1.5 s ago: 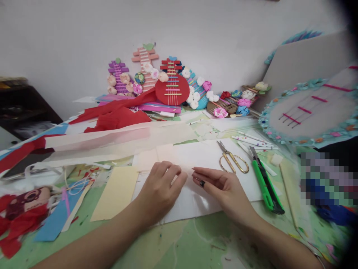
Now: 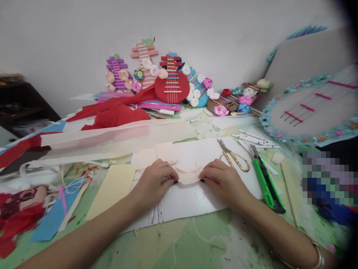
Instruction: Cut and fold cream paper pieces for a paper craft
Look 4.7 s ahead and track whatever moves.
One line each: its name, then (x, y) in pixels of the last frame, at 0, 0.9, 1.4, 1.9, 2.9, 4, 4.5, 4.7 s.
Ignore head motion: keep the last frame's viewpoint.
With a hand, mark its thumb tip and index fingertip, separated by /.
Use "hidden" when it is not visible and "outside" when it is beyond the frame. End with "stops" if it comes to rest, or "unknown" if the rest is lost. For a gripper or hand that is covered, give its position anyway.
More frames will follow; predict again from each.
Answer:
left hand: (173, 178)/(179, 182) (177, 177)/(176, 182) (175, 178)/(176, 182) (175, 178)/(180, 179) (180, 192)/(190, 185) (176, 181)/(176, 189) (182, 179)/(182, 162) (182, 181)/(185, 162)
right hand: (206, 176)/(200, 180) (205, 177)/(203, 180) (204, 176)/(203, 179) (205, 177)/(203, 177) (198, 189)/(191, 180) (203, 188)/(199, 191) (198, 178)/(199, 171) (201, 178)/(197, 175)

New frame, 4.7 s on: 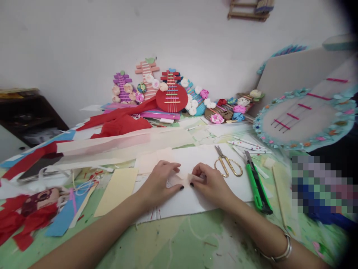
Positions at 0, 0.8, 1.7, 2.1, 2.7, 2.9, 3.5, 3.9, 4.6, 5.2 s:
left hand: (179, 184)/(182, 166) (185, 185)/(182, 184) (182, 178)/(185, 180) (176, 186)/(184, 180) (180, 178)/(181, 172) (182, 180)/(183, 170) (183, 181)/(183, 179) (183, 183)/(183, 180) (181, 183)/(182, 173) (185, 182)/(183, 184)
right hand: (196, 181)/(193, 178) (191, 181)/(190, 181) (194, 177)/(190, 178) (197, 182)/(194, 178) (202, 187)/(194, 185) (197, 179)/(197, 180) (190, 183)/(187, 183) (190, 183)/(186, 182) (191, 184)/(192, 188) (189, 186)/(189, 190)

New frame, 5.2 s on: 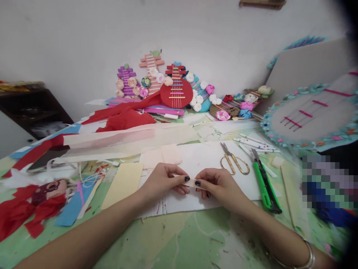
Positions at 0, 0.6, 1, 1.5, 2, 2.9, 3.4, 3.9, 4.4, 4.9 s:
folded cream paper strip: (192, 182) (192, 178) (194, 176) (193, 178) (193, 177) (194, 180) (195, 188) (197, 188) (197, 190) (203, 200)
left hand: (192, 178)/(190, 180) (186, 172)/(185, 174) (185, 172)/(184, 173) (188, 174)/(186, 176) (187, 172)/(186, 175) (192, 180)/(189, 174) (198, 190)/(194, 183) (197, 189)/(191, 181) (196, 181)/(189, 185) (198, 189)/(193, 194)
right hand: (196, 182)/(195, 186) (201, 178)/(199, 179) (206, 174)/(202, 175) (207, 167)/(202, 168) (203, 178)/(204, 181) (201, 179)/(204, 183) (198, 190)/(193, 183) (199, 189)/(200, 191) (197, 187)/(198, 190) (194, 191)/(196, 198)

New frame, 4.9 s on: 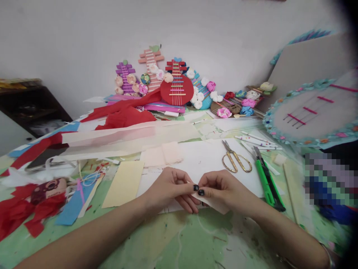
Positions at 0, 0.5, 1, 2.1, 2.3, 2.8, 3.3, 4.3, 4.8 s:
folded cream paper strip: (206, 198) (207, 198) (209, 196) (199, 197) (199, 197) (197, 201) (196, 196) (194, 196) (195, 191)
left hand: (201, 188)/(196, 193) (198, 180)/(194, 192) (204, 188)/(195, 189) (200, 191)/(195, 196) (201, 191)/(193, 195) (200, 193)/(195, 193) (199, 182)/(191, 186) (197, 178)/(194, 183) (201, 183)/(200, 177)
right hand: (196, 189)/(198, 197) (197, 189)/(198, 197) (197, 184)/(201, 193) (200, 176)/(201, 178) (201, 177)/(201, 177) (199, 180)/(196, 182) (205, 178)/(197, 170) (199, 180)/(201, 181) (203, 174)/(205, 177)

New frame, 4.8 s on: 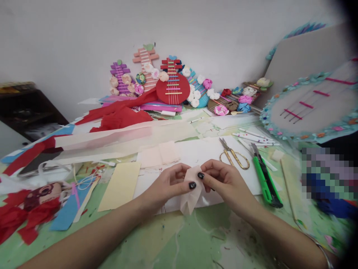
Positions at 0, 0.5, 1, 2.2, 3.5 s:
folded cream paper strip: (191, 191) (191, 183) (195, 176) (193, 170) (189, 169)
left hand: (197, 183)/(196, 177) (195, 199)/(201, 179) (190, 179)/(191, 170) (187, 171)/(188, 172) (175, 154)/(183, 158)
right hand: (199, 174)/(201, 176) (199, 181)/(198, 172) (201, 175)/(197, 172) (201, 173)/(199, 165) (201, 169)/(199, 166)

